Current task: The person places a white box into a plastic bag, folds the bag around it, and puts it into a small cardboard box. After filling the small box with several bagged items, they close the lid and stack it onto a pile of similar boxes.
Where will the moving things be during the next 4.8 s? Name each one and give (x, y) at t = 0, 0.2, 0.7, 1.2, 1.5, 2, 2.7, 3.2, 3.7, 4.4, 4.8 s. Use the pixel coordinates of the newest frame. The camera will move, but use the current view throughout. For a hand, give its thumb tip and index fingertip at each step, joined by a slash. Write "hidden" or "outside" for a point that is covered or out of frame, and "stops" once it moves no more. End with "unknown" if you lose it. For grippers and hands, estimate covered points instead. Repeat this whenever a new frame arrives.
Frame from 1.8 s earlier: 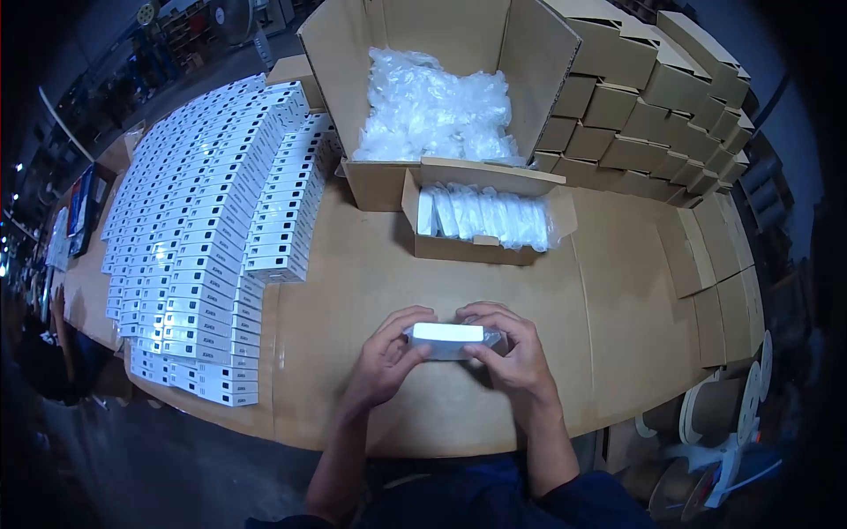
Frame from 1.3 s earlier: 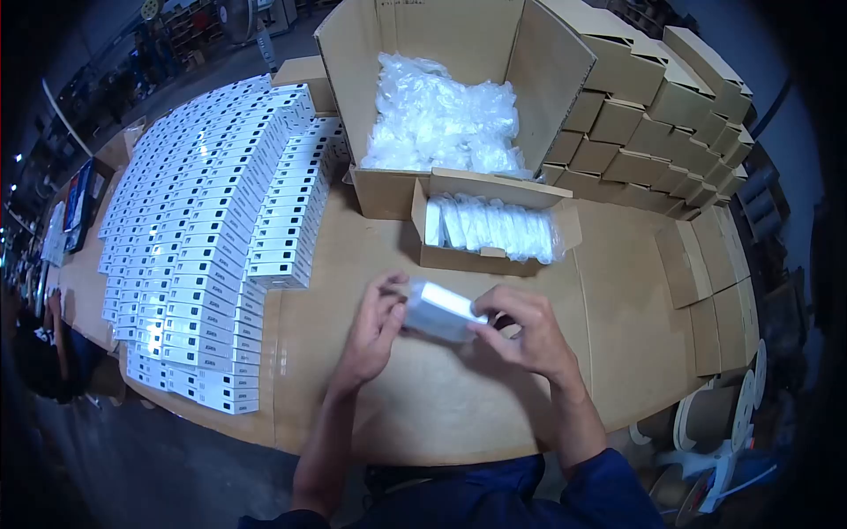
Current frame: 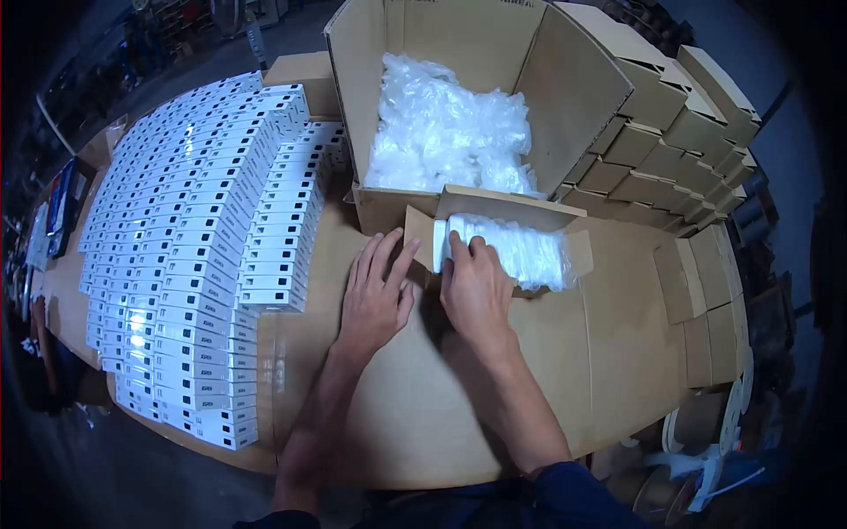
white box in a plastic bag: (457, 235) (456, 235) (458, 248) (450, 257) (462, 324) (447, 332) (477, 340) hidden hidden hidden hidden
small brown cardboard box: (506, 251) (506, 251) (506, 251) (499, 269) (518, 327) (502, 331) (518, 341) (517, 339) (520, 351) stops
left hand: (405, 287)/(416, 239) (402, 287)/(408, 239) (432, 291)/(406, 240) (425, 270)/(416, 271) (444, 305)/(438, 286) (435, 273)/(428, 273) (495, 387)/(459, 286) (504, 370)/(475, 281) (504, 369)/(467, 322) (483, 369)/(467, 338) (464, 370)/(478, 357)
right hand: (452, 263)/(458, 238) (424, 292)/(456, 244) (511, 304)/(528, 284) (573, 262)/(565, 278) (587, 316)/(571, 333) (572, 352)/(566, 329) (530, 379)/(569, 285) (528, 366)/(569, 285) (524, 358)/(571, 329) (515, 393)/(529, 374) (531, 387)/(541, 380)

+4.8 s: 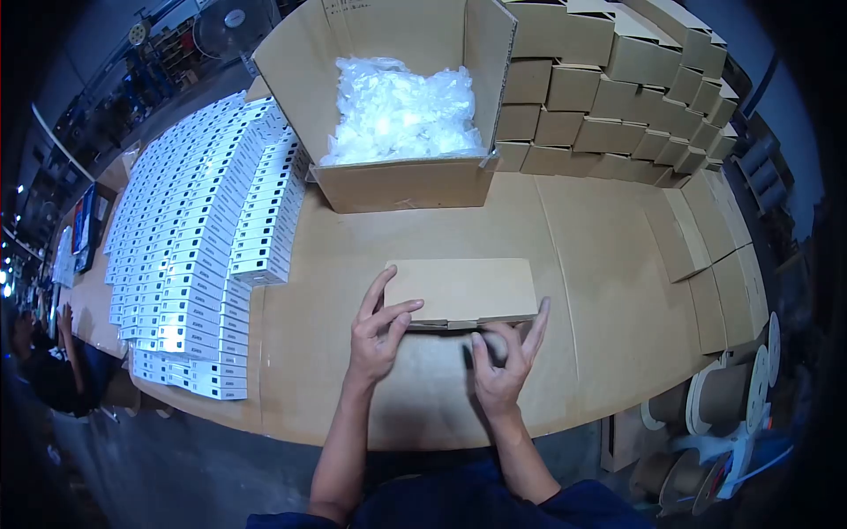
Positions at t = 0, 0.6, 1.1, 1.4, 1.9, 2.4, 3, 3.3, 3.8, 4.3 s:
small brown cardboard box: (459, 292) (461, 291) (459, 294) (458, 296) (457, 299) (459, 296) (460, 293) (463, 291) (569, 280) (711, 339)
left hand: (409, 317)/(419, 302) (430, 330)/(438, 307) (438, 336)/(452, 310) (437, 330)/(450, 311) (443, 337)/(445, 329) (447, 331)/(442, 325) (448, 327)/(439, 332) (451, 322)/(427, 301) (509, 291)/(493, 245) (683, 312)/(704, 294)
right hand: (480, 335)/(488, 327) (526, 317)/(532, 309) (474, 337)/(480, 321) (471, 335)/(479, 328) (475, 333)/(476, 330) (477, 331)/(481, 328) (474, 327)/(485, 326) (472, 329)/(520, 294) (591, 316)/(615, 283) (694, 379)/(707, 382)

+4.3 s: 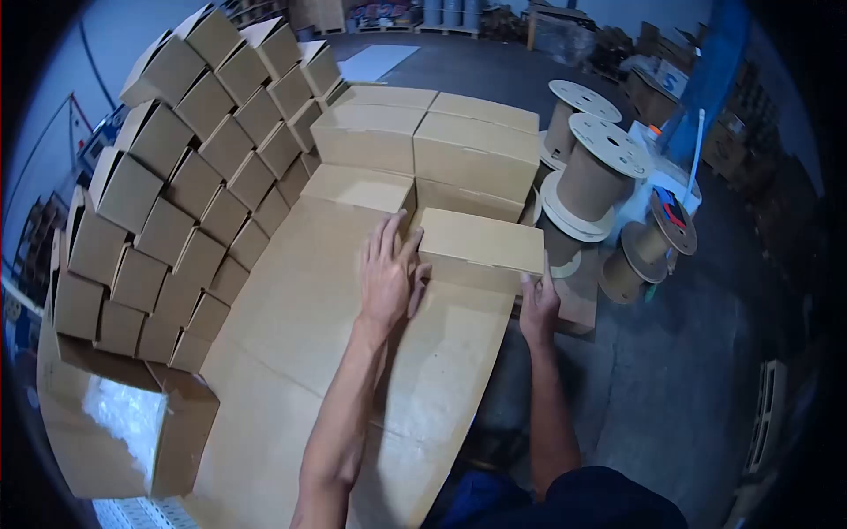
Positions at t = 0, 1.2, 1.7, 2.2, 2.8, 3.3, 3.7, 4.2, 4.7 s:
small brown cardboard box: (480, 249) (461, 228) stops
small brown cardboard box: (163, 70) (163, 70) (156, 65) (128, 53) (255, 385) (274, 486) (247, 470) (211, 452) (209, 443)
left hand: (424, 268)/(421, 229) (355, 219)/(353, 207) (95, 79)/(131, 79) (92, 64)/(132, 54) (202, 435)/(211, 378) (253, 525)/(218, 502) (206, 495)/(204, 498) (210, 481)/(170, 479) (181, 483)/(179, 479)
right hand: (522, 277)/(542, 253) (468, 277)/(477, 285) (141, 92)/(170, 21) (116, 77)/(135, 10) (295, 384)/(239, 238) (304, 491)/(253, 418) (262, 479)/(235, 437) (221, 445)/(195, 409) (215, 391)/(215, 378)

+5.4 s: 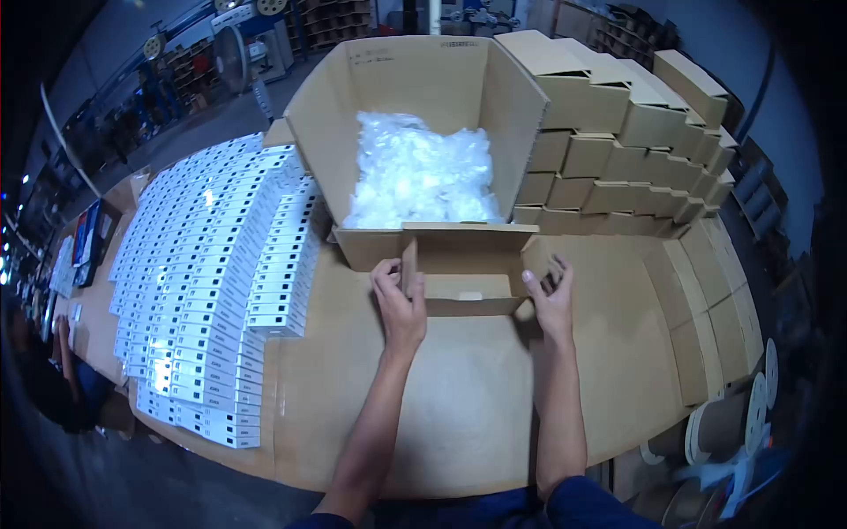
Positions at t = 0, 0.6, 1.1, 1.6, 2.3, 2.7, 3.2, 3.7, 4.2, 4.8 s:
small white product box: (275, 329) (275, 329) (280, 340) (385, 274) (452, 106) (449, 115) (502, 291) (492, 379) (488, 380) (492, 390)
clear plastic bag: hidden hidden hidden hidden (403, 112) (417, 139) (464, 358) (463, 390) (459, 411) (452, 394)
left hand: (419, 275)/(396, 261) (280, 351)/(263, 326) (276, 360)/(268, 343) (355, 316)/(348, 287) (390, 103)/(386, 97) (389, 123)/(397, 100) (427, 330)/(436, 330) (443, 409)/(423, 392) (438, 398)/(429, 387) (430, 345)/(422, 337)
right hand: (530, 270)/(549, 258) (327, 337)/(301, 297) (314, 337)/(292, 296) (388, 281)/(372, 278) (417, 123)/(433, 99) (438, 123)/(439, 127) (493, 339)/(502, 326) (475, 402)/(476, 392) (478, 400)/(479, 397) (483, 412)/(485, 409)

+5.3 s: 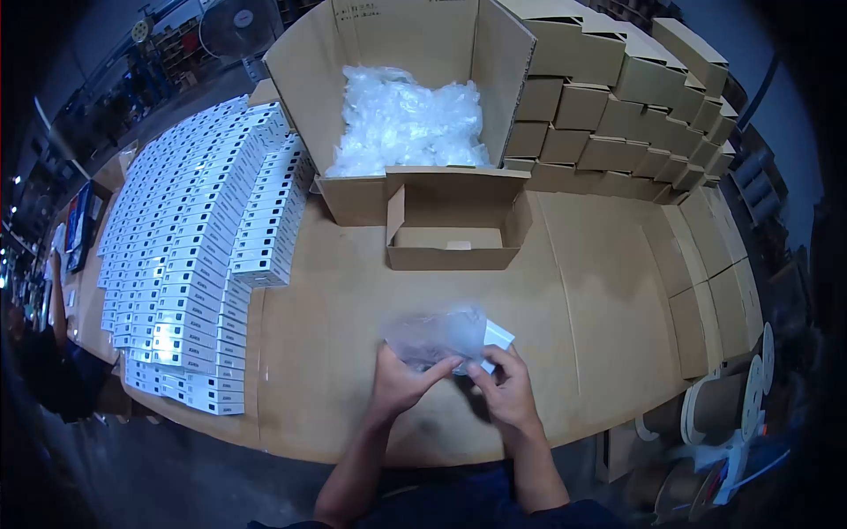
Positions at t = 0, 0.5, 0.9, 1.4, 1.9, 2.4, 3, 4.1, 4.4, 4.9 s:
small white product box: (486, 345) (504, 291) (481, 311) (483, 309) (475, 295) (474, 306) (430, 320) (433, 337) stops
clear plastic bag: (434, 337) (448, 364) (445, 363) (439, 358) (444, 359) (439, 355) (432, 361) (429, 334) stops
left hand: (457, 364)/(439, 323) (458, 390)/(444, 351) (453, 389)/(437, 349) (448, 380)/(431, 342) (449, 383)/(432, 341) (448, 375)/(427, 333) (442, 367)/(424, 326) (377, 332)/(404, 310) (420, 342)/(418, 311) (398, 326)/(416, 324)
right hand: (468, 364)/(468, 357) (521, 312)/(558, 276) (498, 323)/(507, 293) (509, 320)/(498, 316) (504, 309)/(491, 303) (500, 314)/(487, 311) (461, 309)/(436, 305) (450, 341)/(453, 312) (442, 347)/(444, 327) (450, 354)/(441, 339)

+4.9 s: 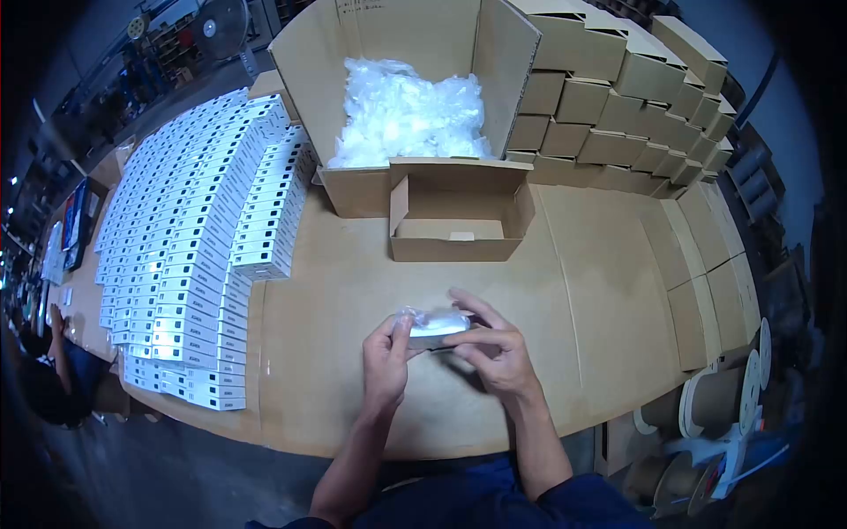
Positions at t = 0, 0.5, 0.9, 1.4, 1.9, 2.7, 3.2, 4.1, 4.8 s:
small white product box: (437, 329) (440, 336) (434, 327) (495, 202) (505, 212) stops
clear plastic bag: (433, 327) (433, 335) (429, 327) (493, 202) (503, 213) stops
small white product box: (261, 271) (261, 271) (261, 271) (261, 271) (261, 271) (261, 271) (260, 275) (460, 85) (475, 66)
left hand: (402, 317)/(420, 315) (427, 342)/(426, 303) (431, 341)/(432, 313) (406, 291)/(399, 234) (408, 296)/(396, 240) (272, 299)/(243, 264) (254, 294)/(246, 263) (405, 121)/(411, 108) (422, 101)/(413, 99)
right hand: (456, 344)/(447, 328) (455, 350)/(450, 325) (459, 343)/(453, 328) (507, 223)/(511, 213) (510, 221)/(516, 220) (317, 287)/(296, 249) (300, 271)/(269, 229) (455, 92)/(437, 90) (452, 75)/(454, 62)

